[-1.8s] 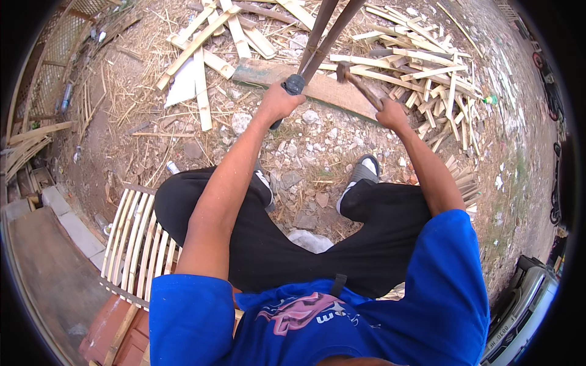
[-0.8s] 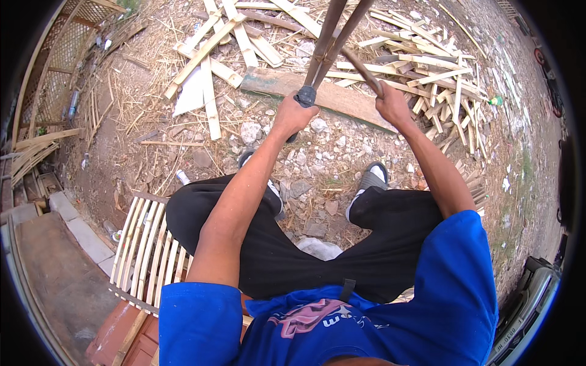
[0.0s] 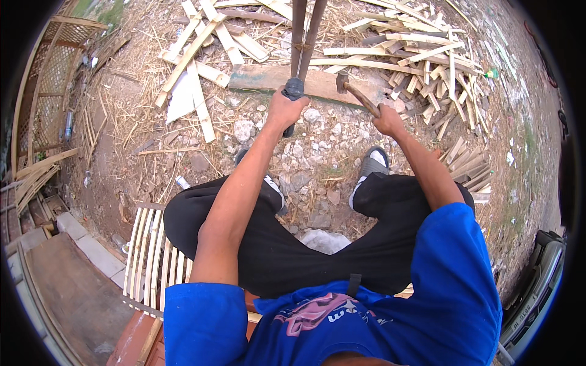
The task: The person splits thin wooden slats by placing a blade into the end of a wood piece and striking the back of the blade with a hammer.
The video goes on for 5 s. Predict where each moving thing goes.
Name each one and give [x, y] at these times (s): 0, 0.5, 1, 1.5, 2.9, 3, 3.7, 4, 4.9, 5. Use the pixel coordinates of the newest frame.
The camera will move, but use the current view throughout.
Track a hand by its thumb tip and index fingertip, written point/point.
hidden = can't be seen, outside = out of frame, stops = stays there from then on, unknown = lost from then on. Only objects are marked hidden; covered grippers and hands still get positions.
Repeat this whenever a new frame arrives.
machete with black wrapped handle: [296, 82] [286, 79] [322, 83] [319, 94] [302, 95] [302, 95] [310, 104] [311, 111] [305, 111] [303, 110]
wooden-handled hammer: [359, 95] [355, 111] [356, 121] stops
dark-backed bamboo slat: [299, 32] [280, 29] [329, 35] [293, 49] [258, 58] [257, 59] [261, 60] [259, 60] [189, 42] [200, 37]
narrow bamboo strip: [313, 32] [266, 23] [354, 32] [313, 39] [285, 46] [288, 47] [348, 110] stops
left hand: [307, 101]/[297, 97] [303, 95]/[296, 101] [313, 119]/[296, 88] [320, 34]/[291, 0] [273, 17]/[260, 7] [271, 17]/[257, 8] [277, 21]/[264, 22] [273, 20]/[261, 22] outside/[168, 49] outside/[181, 22]
right hand: [375, 119]/[379, 113] [353, 130]/[364, 127] [308, 104]/[307, 104] [313, 119]/[315, 111] [301, 118]/[303, 108] [301, 117]/[303, 107] [307, 127]/[309, 127] [300, 130]/[303, 130] [306, 137]/[311, 131] [307, 135]/[312, 129]

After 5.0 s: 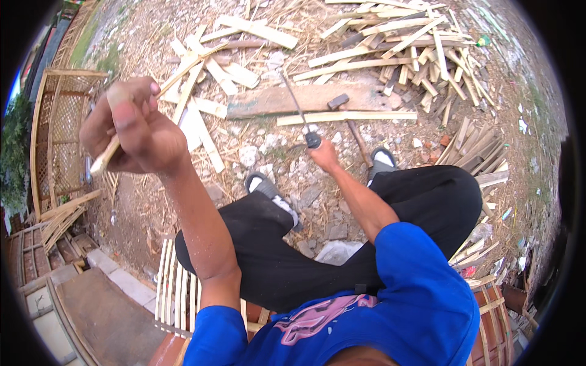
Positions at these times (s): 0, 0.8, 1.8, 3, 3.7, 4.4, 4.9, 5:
machete with black wrapped handle: [304, 121] [314, 123] [299, 93] [307, 109] [323, 124] [320, 122] [335, 59] [344, 46]
dark-backed bamboo slat: [167, 87] [349, 109] [357, 125] hidden hidden hidden hidden hidden
narrow bamboo strip: [348, 116] [348, 116] [359, 126] hidden hidden hidden hidden hidden
wide pale bamboo slat: [205, 137] [205, 137] [205, 137] [205, 137] [206, 124] [176, 112] [213, 140] [220, 139]
left hand: [115, 85]/[129, 97] [265, 111]/[256, 101] [309, 121]/[310, 114] [231, 140]/[223, 135] [232, 155]/[217, 159] [178, 111]/[180, 116] [165, 100]/[146, 94] [181, 92]/[163, 82]
right hand: [312, 145]/[317, 137] [315, 155]/[320, 147] [290, 122]/[296, 112] [311, 136]/[319, 129] [332, 155]/[339, 141] [330, 154]/[339, 142] [342, 86]/[354, 81] [350, 80]/[361, 75]

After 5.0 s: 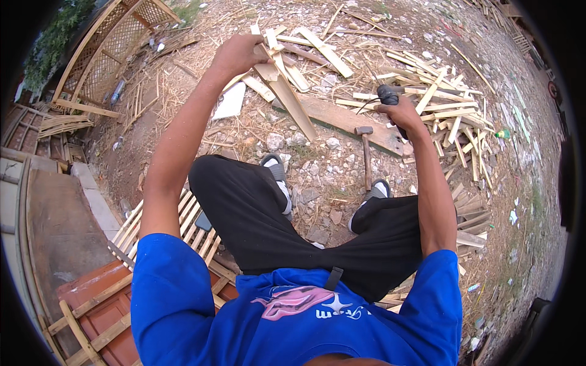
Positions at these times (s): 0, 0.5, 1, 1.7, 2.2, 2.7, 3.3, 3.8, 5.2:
machete with black wrapped handle: [382, 87] [360, 85] [329, 92] [333, 90] [334, 93] [331, 93] [332, 93] [332, 92] [348, 91]
wide pale bamboo slat: [287, 95] [309, 82] [313, 82] [317, 83] [318, 85] [316, 85] [317, 85] [318, 84] [332, 79]
left hand: [270, 59]/[260, 47] [318, 67]/[308, 55] [321, 70]/[311, 60] [324, 70]/[316, 59] [325, 71]/[314, 61] [324, 69]/[315, 57] [324, 69]/[315, 56] [328, 69]/[316, 57] [339, 81]/[327, 64]
right hand: [376, 110]/[385, 111] [350, 127]/[357, 112] [323, 131]/[331, 116] [326, 130]/[332, 116] [324, 130]/[331, 117] [323, 129]/[329, 116] [322, 127]/[331, 116] [325, 128]/[331, 116] [335, 123]/[340, 113]

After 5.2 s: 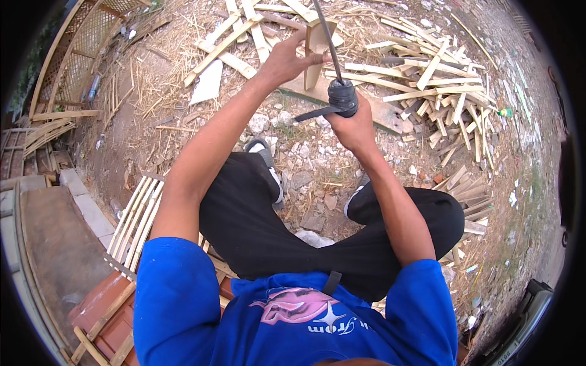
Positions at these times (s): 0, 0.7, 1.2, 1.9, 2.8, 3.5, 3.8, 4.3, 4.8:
machete with black wrapped handle: [337, 70] [331, 70] [345, 63] [340, 72] [305, 67] [240, 16] [229, 14] [266, 12] [278, 12]
wooden-handled hammer: [360, 109] [360, 109] [360, 109] [360, 109] [360, 109] [360, 123] [360, 125] [365, 94] outside
wide pale bamboo slat: [315, 57] [309, 54] [314, 52] [314, 49] [307, 54] [288, 31] [284, 31] [290, 29] [293, 34]
left hand: [325, 56]/[307, 35] [317, 39]/[310, 34] [325, 55]/[312, 32] [319, 62]/[305, 24] [314, 43]/[307, 29] [244, 34]/[240, 40] [240, 36]/[225, 40] [274, 48]/[253, 40] [282, 47]/[263, 33]
right hand: [321, 112]/[327, 98] [320, 113]/[324, 96] [330, 110]/[334, 104] [324, 115]/[328, 108] [286, 119]/[303, 104] [306, 86]/[312, 71] [356, 152]/[370, 145] [361, 113]/[369, 115] [383, 22]/[395, 18]

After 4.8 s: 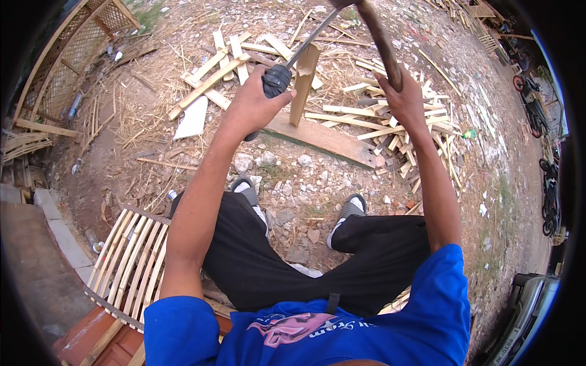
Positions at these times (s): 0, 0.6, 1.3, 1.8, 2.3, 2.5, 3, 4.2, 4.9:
machete with black wrapped handle: [293, 60] [300, 58] [307, 64] [307, 74] [304, 78] [298, 78] [282, 78] [300, 102] [291, 123]
wooden-handled hammer: [377, 32] [395, 26] [365, 38] [362, 62] [375, 52] [356, 59] [336, 123] [289, 146] [289, 146]
wide pale bamboo slat: [303, 82] [306, 84] [311, 82] [314, 83] [314, 80] [308, 80] [294, 77] [287, 82] [272, 91]
left hand: [295, 94]/[274, 78] [300, 93]/[277, 73] [303, 98]/[285, 78] [301, 106]/[283, 86] [301, 110]/[284, 91] [295, 110]/[277, 91] [289, 109]/[271, 95] [293, 77]/[270, 60] [277, 73]/[273, 67]
right hand: [376, 75]/[384, 71] [400, 71]/[401, 69] [397, 78]/[397, 68] [383, 102]/[382, 92] [383, 96]/[384, 86] [380, 96]/[381, 86] [361, 144]/[360, 139] [297, 140]/[305, 131] [299, 156]/[299, 144]

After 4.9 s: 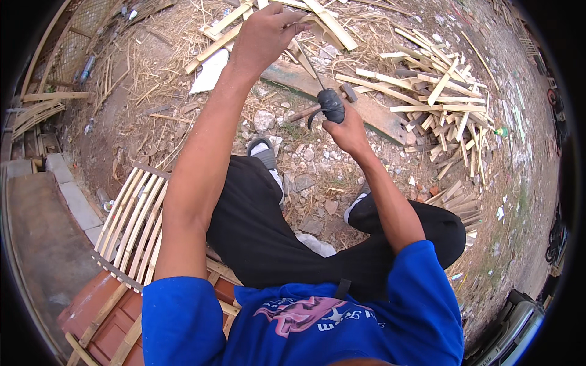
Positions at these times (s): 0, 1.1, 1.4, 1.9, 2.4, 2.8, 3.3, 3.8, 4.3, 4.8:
machete with black wrapped handle: [320, 82] [337, 127] stops
wide pale bamboo slat: [300, 46] [289, 87] [288, 102] [314, 104] [448, 105] [449, 100] stops
pale bamboo slat with dark bark: [243, 51] [243, 51] [243, 51] [243, 51] [243, 51] [243, 51] [243, 51] [238, 47] [235, 47] [202, 29]
left hand: [308, 24]/[304, 16] [308, 65]/[312, 45] [308, 91]/[317, 69] [332, 85]/[344, 31] [313, 68]/[313, 36] [303, 89]/[300, 63] [288, 83]/[285, 75] [257, 61]/[240, 64] [241, 65]/[241, 67] [175, 4]/[180, 10]
right hand: [326, 122]/[328, 108] [303, 142]/[318, 93] [300, 132]/[333, 92] [310, 130]/[313, 131] [481, 90]/[487, 103] [444, 155]/[446, 143] [418, 147]/[417, 133] [408, 162]/[406, 145] [411, 160]/[409, 143] [417, 139]/[416, 115]

